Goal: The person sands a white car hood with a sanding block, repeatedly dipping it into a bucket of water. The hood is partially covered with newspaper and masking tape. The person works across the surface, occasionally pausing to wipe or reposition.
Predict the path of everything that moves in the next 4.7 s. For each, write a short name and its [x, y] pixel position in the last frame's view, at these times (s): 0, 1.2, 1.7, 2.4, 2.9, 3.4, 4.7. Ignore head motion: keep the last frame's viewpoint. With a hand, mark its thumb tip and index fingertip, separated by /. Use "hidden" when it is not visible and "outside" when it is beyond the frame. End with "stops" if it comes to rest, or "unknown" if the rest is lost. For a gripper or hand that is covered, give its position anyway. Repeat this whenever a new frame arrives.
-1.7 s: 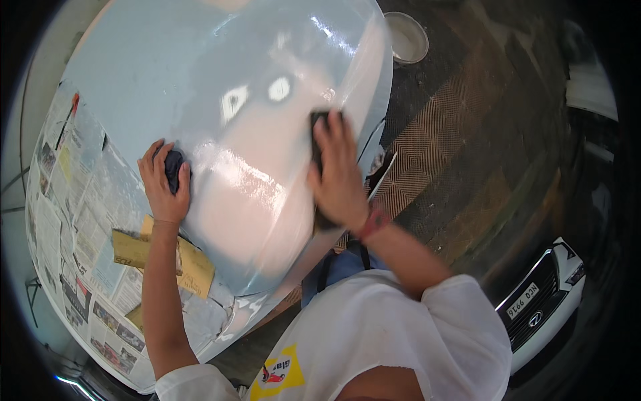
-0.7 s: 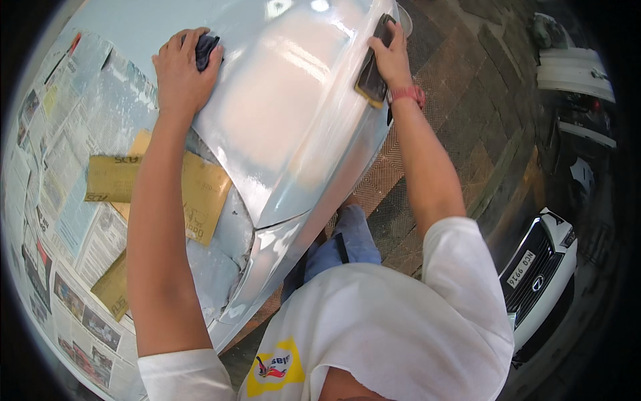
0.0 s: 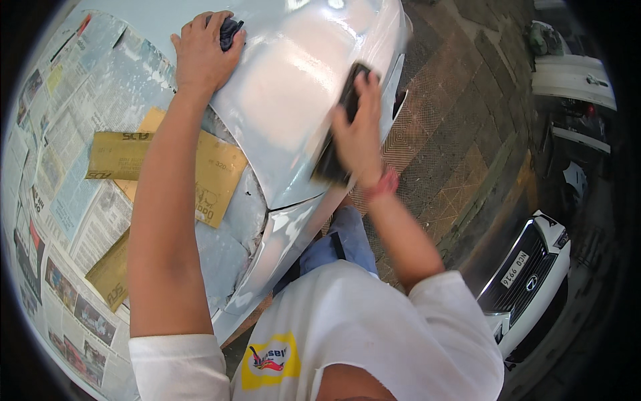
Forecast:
black sanding block with sandpaper: [344, 125] [343, 104] [329, 126] [390, 32] [381, 20] [383, 18] [368, 83]
dark blue cloth: [229, 32] [232, 34] [232, 35] [227, 39] [222, 43] [220, 46] [224, 36]
left hand: [239, 32]/[227, 13] [241, 34]/[231, 16] [241, 35]/[231, 17] [235, 38]/[227, 19] [232, 43]/[224, 22] [227, 45]/[223, 23] [234, 35]/[225, 18]
right hand: [335, 111]/[361, 77] [331, 87]/[357, 51] [322, 109]/[347, 71] [384, 9]/[396, 4] [373, 0]/outside outside [363, 64]/[385, 41]

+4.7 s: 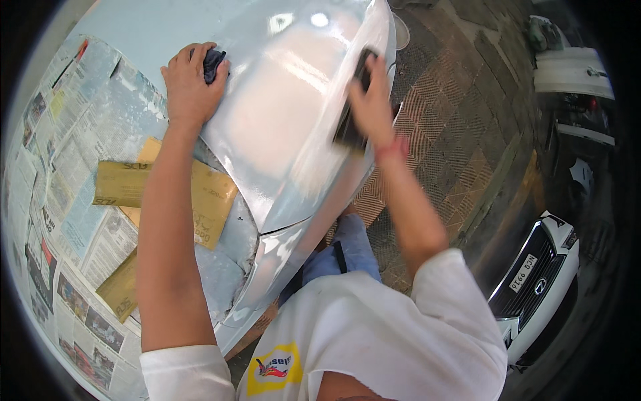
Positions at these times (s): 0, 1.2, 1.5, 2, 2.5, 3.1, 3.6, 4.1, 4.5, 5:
black sanding block with sandpaper: [358, 100] [334, 135] [376, 41] [382, 23] [379, 12] [379, 26] [328, 112] [323, 109] stops
dark blue cloth: [212, 64] [207, 73] [204, 79] [195, 96] [191, 104] [194, 93] [219, 76] [192, 165] [234, 49] [439, 74]
left hand: [221, 63]/[211, 46] [219, 66]/[210, 47] [219, 67]/[211, 48] [211, 79]/[204, 57] [209, 85]/[201, 65] [213, 76]/[205, 56] [230, 76]/[220, 61] [199, 148]/[187, 154] outside/[247, 27] [438, 48]/[411, 21]
right hand: [351, 82]/[373, 56] [323, 125]/[337, 89] [366, 19]/[381, 6] [373, 6]/outside [366, 1]/outside [370, 13]/[382, 1] [326, 102]/[356, 69] [448, 251]/[450, 253] [467, 183]/[467, 183] [472, 51]/[454, 51]

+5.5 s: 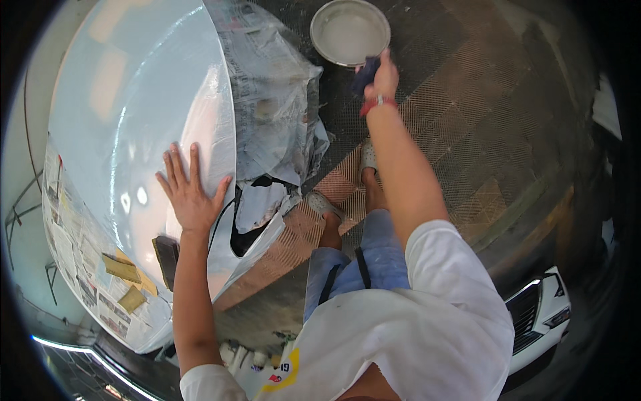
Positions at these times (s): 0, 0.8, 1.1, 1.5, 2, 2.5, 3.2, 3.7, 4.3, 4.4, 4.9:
black sanding block with sandpaper: [166, 261] [166, 261] [166, 261] [166, 261] [166, 261] [166, 261] [173, 264] [176, 288] [176, 262] [179, 279] [184, 187]
dark blue cloth: [367, 75] [345, 45] [345, 45] [345, 45] [366, 115] [388, 107] [183, 157] [202, 146] [335, 160] [406, 202] [428, 250]
white water bucket: [350, 32] [355, 49] [365, 80] [367, 106] stops
left hand: [226, 178]/[194, 145] [224, 199]/[181, 162] [223, 206]/[178, 168] [217, 212]/[167, 174] [209, 210]/[158, 178] [233, 184]/[197, 148] [189, 242]/[161, 230] [190, 281]/[178, 276] [198, 250]/[189, 241] [197, 273]/[192, 267] [210, 172]/[203, 151]
right hand: [388, 47]/[376, 50] [363, 77]/[362, 75] [367, 121]/[368, 122] [359, 132]/[357, 123] [362, 130]/[362, 119] [408, 114]/[410, 100] [126, 248]/[133, 231] [118, 268]/[124, 243] [300, 174]/[326, 150] [407, 186]/[412, 174] [442, 227]/[439, 226]

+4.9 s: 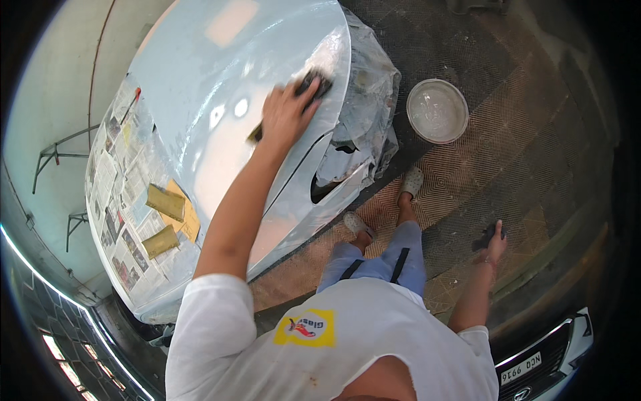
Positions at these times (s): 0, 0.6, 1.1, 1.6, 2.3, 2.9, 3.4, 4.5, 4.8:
black sanding block with sandpaper: [290, 106] [298, 93] [308, 69] [311, 63] [259, 182] [229, 238] [231, 221] [261, 181] [290, 100]
dark blue cloth: [489, 236] [478, 241] [475, 229] [472, 228] [483, 215] [224, 196] [468, 203] [436, 290] [429, 283]
left hand: [313, 106]/[316, 85] [315, 97]/[317, 72] [327, 74]/[330, 54] [332, 65]/[333, 45] [275, 185]/[274, 163] [256, 216]/[251, 200] [260, 204]/[256, 189] [288, 159]/[286, 138] [316, 86]/[314, 67]
right hand: [499, 222]/[495, 224] [486, 226]/[484, 230] [482, 214]/[482, 218] [478, 212]/[476, 217] [494, 197]/[490, 201] [209, 193]/[225, 191] [468, 194]/[480, 185] [438, 281]/[447, 279] [432, 273]/[441, 272]

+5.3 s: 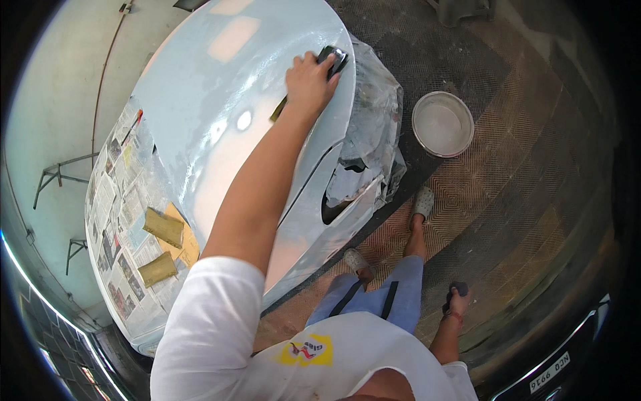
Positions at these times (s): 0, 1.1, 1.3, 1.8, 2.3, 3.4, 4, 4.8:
black sanding block with sandpaper: [309, 84] [318, 68] [298, 110] [292, 112] [273, 137] [277, 133] [252, 197] [255, 198]
dark blue cloth: [456, 293] [467, 278] [467, 275] [470, 266] [467, 268] [511, 214] [340, 216] [195, 226]
left hand: [336, 76]/[333, 58] [343, 62]/[340, 44] [323, 112]/[324, 87] [317, 109]/[316, 87] [299, 132]/[296, 109] [297, 136]/[297, 110] [279, 227]/[263, 181] [195, 215]/[192, 223]
right hand: [454, 289]/[465, 286] [462, 274]/[473, 268] [464, 272]/[476, 265] [466, 264]/[479, 259] [463, 266]/[477, 259] [505, 218]/[518, 207] [342, 209]/[347, 175] [284, 192]/[251, 181]

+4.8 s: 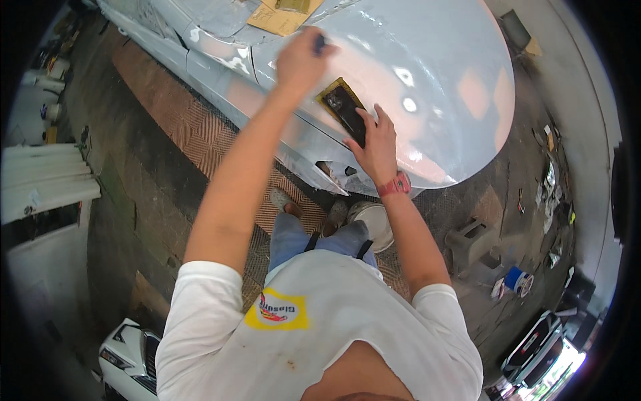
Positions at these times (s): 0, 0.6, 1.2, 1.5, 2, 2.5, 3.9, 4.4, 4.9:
black sanding block with sandpaper: [350, 114] [390, 149] [386, 154] [316, 106] [306, 102] [308, 106] [368, 144] [364, 130] [358, 129]
dark blue cloth: [319, 43] [232, 48] hidden hidden hidden hidden hidden [238, 48] [239, 48]
left hand: [333, 47]/[320, 38] [257, 57]/[242, 40] [263, 56]/[243, 41] stops
right hand: [352, 138]/[364, 111] [383, 154]/[375, 135] [380, 159]/[370, 142] [314, 116]/[300, 97] [304, 111]/[287, 92] [305, 114]/[288, 98] [371, 150]/[345, 128] [368, 138]/[346, 116] [361, 136]/[342, 112]

